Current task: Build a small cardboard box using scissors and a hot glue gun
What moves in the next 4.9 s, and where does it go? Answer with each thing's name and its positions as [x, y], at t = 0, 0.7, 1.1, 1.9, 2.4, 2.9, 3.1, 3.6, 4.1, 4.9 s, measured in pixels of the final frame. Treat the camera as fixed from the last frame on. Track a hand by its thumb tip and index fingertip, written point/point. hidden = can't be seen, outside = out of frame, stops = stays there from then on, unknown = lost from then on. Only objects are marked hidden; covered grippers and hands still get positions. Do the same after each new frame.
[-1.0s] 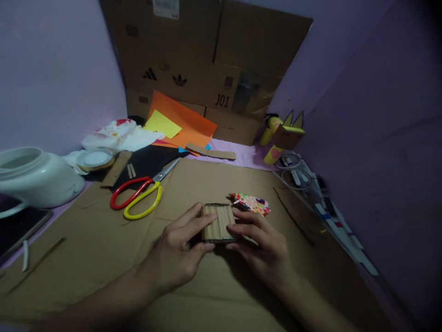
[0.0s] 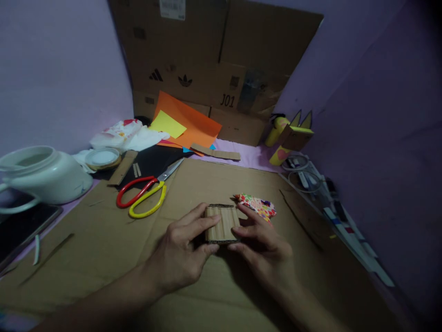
small cardboard box: [222, 224] [227, 239] [226, 236] stops
left hand: [210, 242]/[218, 218] [199, 253]/[210, 212] [206, 257]/[220, 216] [212, 243]/[216, 218] [211, 242]/[215, 218] [213, 264]/[217, 213] [210, 260]/[214, 211] [213, 258]/[219, 215] stops
right hand: [231, 242]/[233, 234] [238, 258]/[246, 217] [232, 255]/[237, 214] [232, 257]/[235, 217] [230, 256]/[235, 217] [231, 255]/[236, 216] [231, 254]/[236, 218] [232, 256]/[239, 236] stops

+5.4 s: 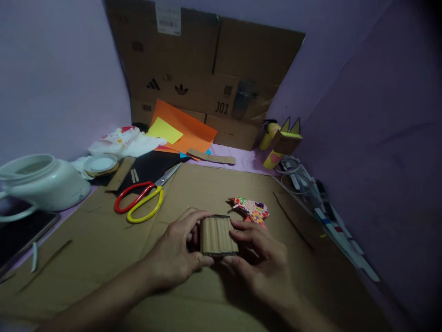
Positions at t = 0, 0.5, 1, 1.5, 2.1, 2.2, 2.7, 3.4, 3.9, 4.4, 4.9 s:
small cardboard box: [219, 236] [218, 237] [218, 233] [218, 243] [221, 235] [221, 236] [219, 233] [220, 232] [220, 234] [219, 241] [227, 242]
left hand: [213, 258]/[214, 220] [213, 257]/[214, 220] [212, 254]/[210, 213] [207, 240]/[216, 224] [216, 255]/[213, 213] [215, 258]/[213, 215] [212, 255]/[214, 215] [216, 254]/[218, 213] [216, 256]/[220, 216] [215, 262]/[221, 217] [198, 211]/[203, 205]
right hand: [228, 255]/[231, 237] [227, 253]/[230, 239] [226, 254]/[228, 231] [219, 276]/[228, 217] [224, 271]/[233, 212] [224, 270]/[234, 207] [227, 254]/[234, 237] [231, 251]/[233, 240] [227, 249]/[233, 244] [230, 265]/[234, 212] [245, 235]/[228, 218]

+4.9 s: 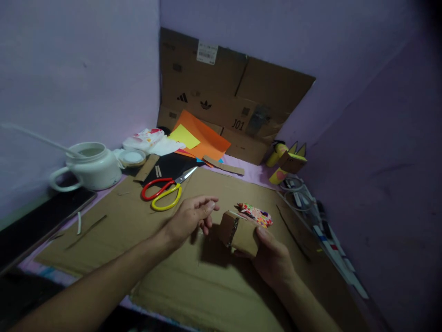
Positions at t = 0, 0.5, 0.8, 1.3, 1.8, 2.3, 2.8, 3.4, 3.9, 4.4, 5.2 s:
small cardboard box: [239, 234] [240, 238] [239, 235] [241, 237] [231, 230] [233, 231] [233, 233] [234, 233] [235, 246] [235, 251] [234, 257]
left hand: [219, 205]/[220, 202] [234, 240]/[227, 206] [237, 246]/[230, 209] [239, 250]/[248, 220] [219, 243]/[232, 227] [222, 242]/[230, 239] [224, 243]/[232, 241] [223, 245]/[228, 238] [222, 257]/[236, 224] [222, 264]/[237, 231] [218, 269]/[237, 236]
right hand: [256, 229]/[241, 216] [253, 236]/[243, 215] [244, 241]/[242, 217] [243, 245]/[244, 224] [234, 250]/[234, 233] [234, 251]/[237, 242] [235, 250]/[237, 242] [232, 251]/[244, 238] [235, 263]/[251, 229] [237, 271]/[248, 235] [238, 278]/[249, 241]

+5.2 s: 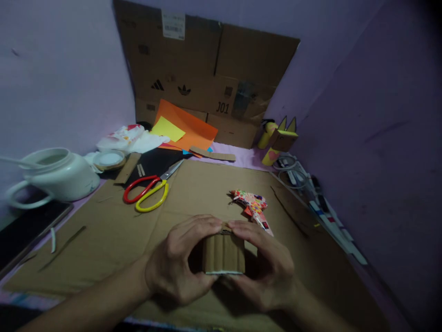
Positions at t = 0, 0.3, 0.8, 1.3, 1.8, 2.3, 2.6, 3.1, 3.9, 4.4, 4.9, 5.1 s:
small cardboard box: [224, 252] [224, 252] [224, 252] [224, 252] [224, 252] [224, 252] [224, 251] [227, 212] [225, 221] [224, 221] [228, 230] [228, 226]
left hand: [209, 266]/[223, 230] [210, 267]/[222, 232] [210, 270]/[224, 231] [211, 269]/[224, 232] [210, 266]/[225, 230] [207, 266]/[226, 231] [209, 263]/[226, 227] [211, 236]/[214, 201] [216, 239]/[212, 197] [223, 242]/[217, 197] [228, 255]/[230, 213] [226, 249]/[225, 206]
right hand: [231, 272]/[236, 233] [230, 274]/[236, 234] [231, 273]/[236, 233] [231, 273]/[236, 233] [231, 272]/[237, 231] [230, 272]/[236, 233] [230, 271]/[236, 229] [238, 225]/[240, 201] [226, 249]/[237, 196] [224, 251]/[236, 198] [224, 254]/[233, 211] [225, 256]/[240, 201]

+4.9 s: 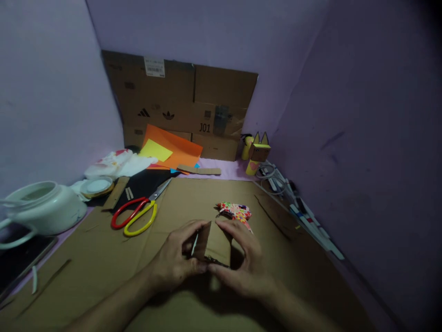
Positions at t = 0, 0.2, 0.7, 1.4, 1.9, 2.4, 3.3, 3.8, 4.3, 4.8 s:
small cardboard box: [211, 243] [211, 240] [206, 243] [211, 240] [210, 242] [191, 221] [212, 244] [210, 245] [193, 225] [189, 225]
colorful patterned hot glue gun: [236, 213] [236, 213] [236, 213] [236, 213] [236, 213] [237, 215] [237, 212] [236, 214] [240, 218] [234, 230]
left hand: [211, 267]/[213, 227] [208, 261]/[209, 220] [206, 255]/[202, 213] [207, 261]/[202, 215] [204, 253]/[202, 218] [191, 231]/[183, 203] [204, 261]/[208, 225] [207, 256]/[205, 220] [193, 234]/[184, 206] [190, 230]/[179, 207]
right hand: [209, 267]/[214, 225] [209, 269]/[220, 214] [209, 269]/[215, 223] [208, 263]/[214, 222] [208, 261]/[211, 223] [235, 227]/[246, 225] [218, 248]/[211, 221] [216, 254]/[206, 224] [225, 236]/[223, 232] [223, 254]/[216, 245]

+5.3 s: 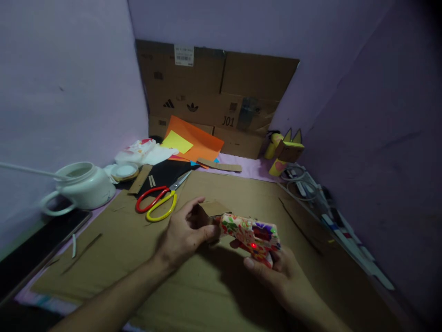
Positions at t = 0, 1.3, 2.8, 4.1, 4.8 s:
small cardboard box: [211, 219] [210, 211] stops
left hand: [218, 226]/[204, 199] [209, 223]/[203, 194] stops
right hand: [243, 257]/[234, 241] [246, 260]/[244, 257] [247, 259]/[243, 250] [248, 255]/[239, 248] [249, 257]/[246, 253]

